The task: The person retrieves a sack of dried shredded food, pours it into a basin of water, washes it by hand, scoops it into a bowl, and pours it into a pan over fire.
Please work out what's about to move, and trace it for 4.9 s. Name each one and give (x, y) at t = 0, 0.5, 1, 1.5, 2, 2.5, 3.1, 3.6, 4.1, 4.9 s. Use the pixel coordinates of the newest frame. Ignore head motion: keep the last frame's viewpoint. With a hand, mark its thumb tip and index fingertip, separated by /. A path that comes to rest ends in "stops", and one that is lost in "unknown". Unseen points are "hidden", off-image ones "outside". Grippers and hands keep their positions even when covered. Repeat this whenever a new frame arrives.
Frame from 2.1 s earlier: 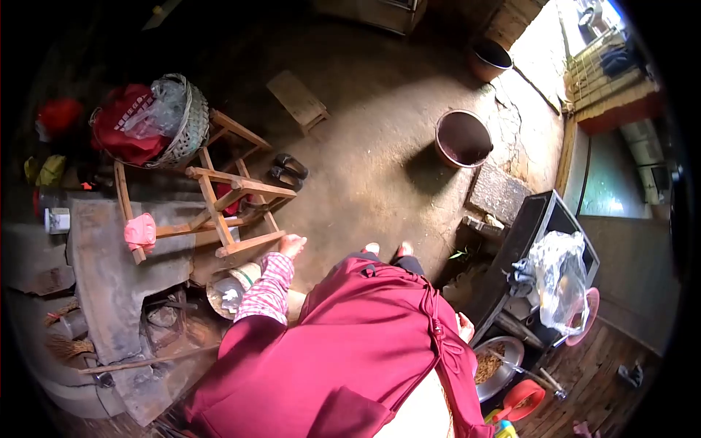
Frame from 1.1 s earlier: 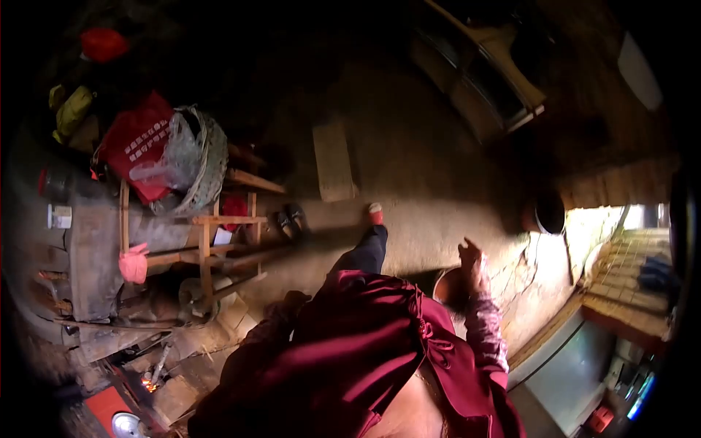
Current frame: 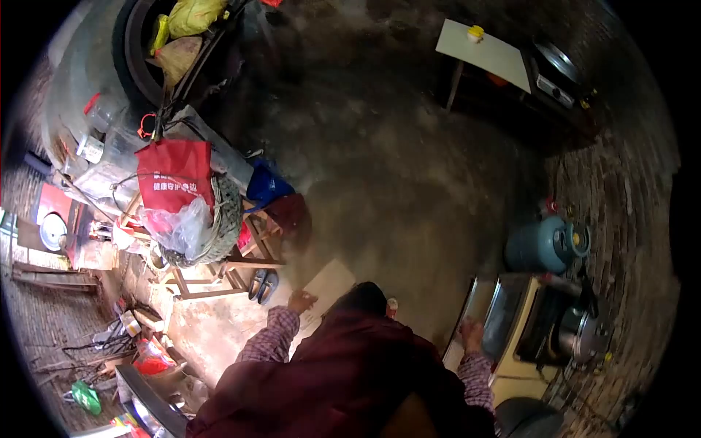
left hand: (318, 298)/(314, 302) (329, 226)/(330, 230) (349, 137)/(349, 146) (323, 140)/(326, 147) (261, 103)/(263, 108) (235, 85)/(238, 87) (194, 18)/(185, 25) (181, 9)/(179, 11) (167, 17)/(168, 20) (181, 17)/(176, 21)
right hand: (464, 320)/(464, 325) (455, 198)/(456, 204) (454, 137)/(458, 141) (334, 45)/(331, 39) outside outside (202, 8)/(198, 8) outside outside outside

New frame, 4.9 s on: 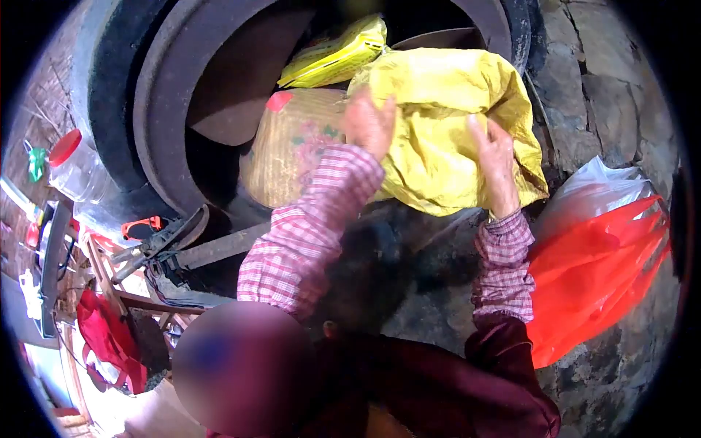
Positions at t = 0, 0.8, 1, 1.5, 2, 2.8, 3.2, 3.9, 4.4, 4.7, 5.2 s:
yellow woven sack: (444, 126) (435, 115) (434, 108) (492, 209) (414, 304) (280, 365) (214, 434) (142, 423) (113, 401) (103, 379) (70, 329)
left hand: (391, 100)/(372, 93) (379, 167)/(372, 162) (380, 162)/(379, 159) (348, 373)/(356, 337) outside/(307, 426) outside unknown
right hand: (470, 117)/(468, 128) (465, 112)/(468, 105) (476, 96)/(477, 90) (562, 207)/(553, 167) (464, 392)/(444, 363) (226, 417)/(224, 414) outside unknown

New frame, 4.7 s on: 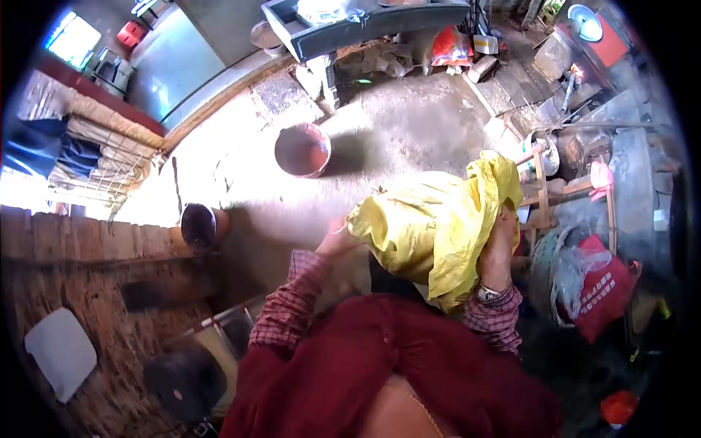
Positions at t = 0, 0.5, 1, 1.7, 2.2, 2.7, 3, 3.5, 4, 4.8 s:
yellow woven sack: (436, 228) (445, 73) outside outside outside outside outside outside outside outside
left hand: (375, 238)/(371, 214) (399, 107)/(395, 100) outside outside outside outside outside outside outside outside
right hand: (488, 204)/(485, 194) (481, 49)/(476, 47) outside outside outside outside outside outside outside outside

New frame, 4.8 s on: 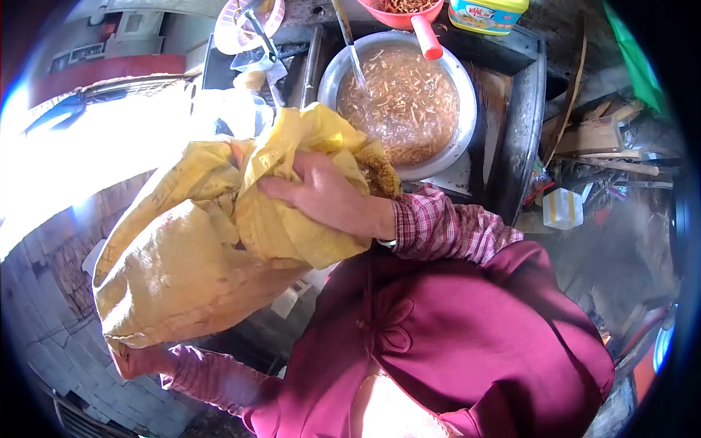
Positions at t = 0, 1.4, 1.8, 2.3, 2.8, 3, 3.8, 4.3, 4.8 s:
yellow woven sack: (235, 224) (231, 237) (227, 238) (205, 228) (216, 218) (210, 225) (202, 235) (207, 245) (227, 229)
left hand: (116, 328)/(110, 326) (124, 333)/(129, 330) (111, 332)/(106, 327) (73, 354)/(77, 355) (84, 336)/(87, 331) (81, 339)/(89, 338) (89, 359)/(94, 359) (92, 355)/(97, 354) (145, 320)/(132, 309)
right hand: (261, 182)/(257, 163) (293, 208)/(294, 216) (303, 212)/(299, 210) (313, 193)/(306, 182) (302, 187)/(297, 184) (289, 183)/(291, 186) (260, 191)/(268, 198) (256, 198)/(269, 205) (232, 207)/(225, 199)

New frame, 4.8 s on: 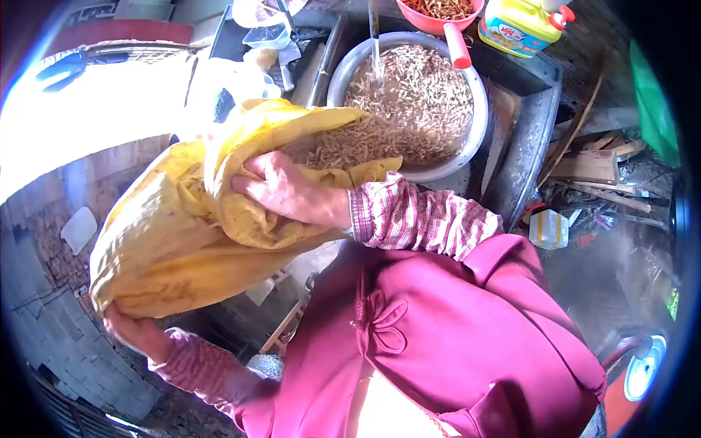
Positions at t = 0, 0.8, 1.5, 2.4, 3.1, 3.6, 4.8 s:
yellow woven sack: (225, 208) (267, 184) (271, 190) (280, 189) (280, 184) (267, 176) (275, 176)
left hand: (122, 302)/(108, 288) (235, 187)/(235, 164) (233, 183)/(232, 169) (236, 186)/(236, 174) stops
right hand: (236, 183)/(227, 174) (230, 225)/(237, 210) (306, 186)/(297, 175) (335, 173)/(328, 166) (363, 171)/(366, 168) outside (424, 125)/(426, 120)

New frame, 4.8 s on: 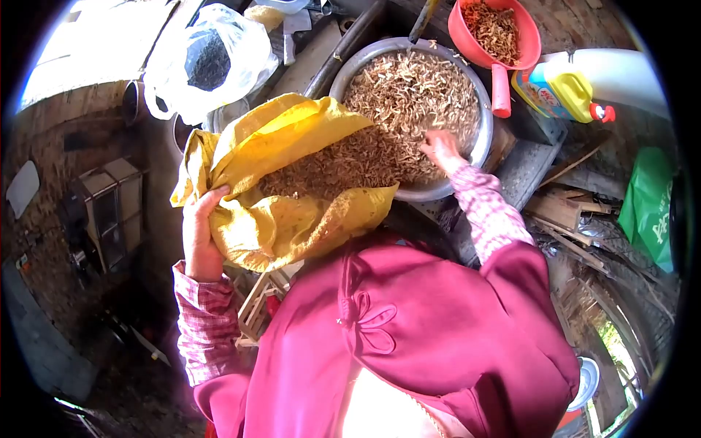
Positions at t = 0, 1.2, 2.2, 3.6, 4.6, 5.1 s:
yellow woven sack: (279, 181) (279, 184) (291, 186) (226, 247) (125, 232) (101, 248)
left hand: (222, 189)/(221, 170) (212, 197)/(218, 179) (203, 206)/(213, 189) (187, 261)/(192, 250) (115, 236)/(114, 231) (94, 252)/(97, 252)
right hand: (425, 143)/(427, 138) (385, 177)/(381, 159) (403, 194)/(399, 183) (275, 195)/(269, 187) (126, 225)/(127, 220) (95, 234)/(97, 230)

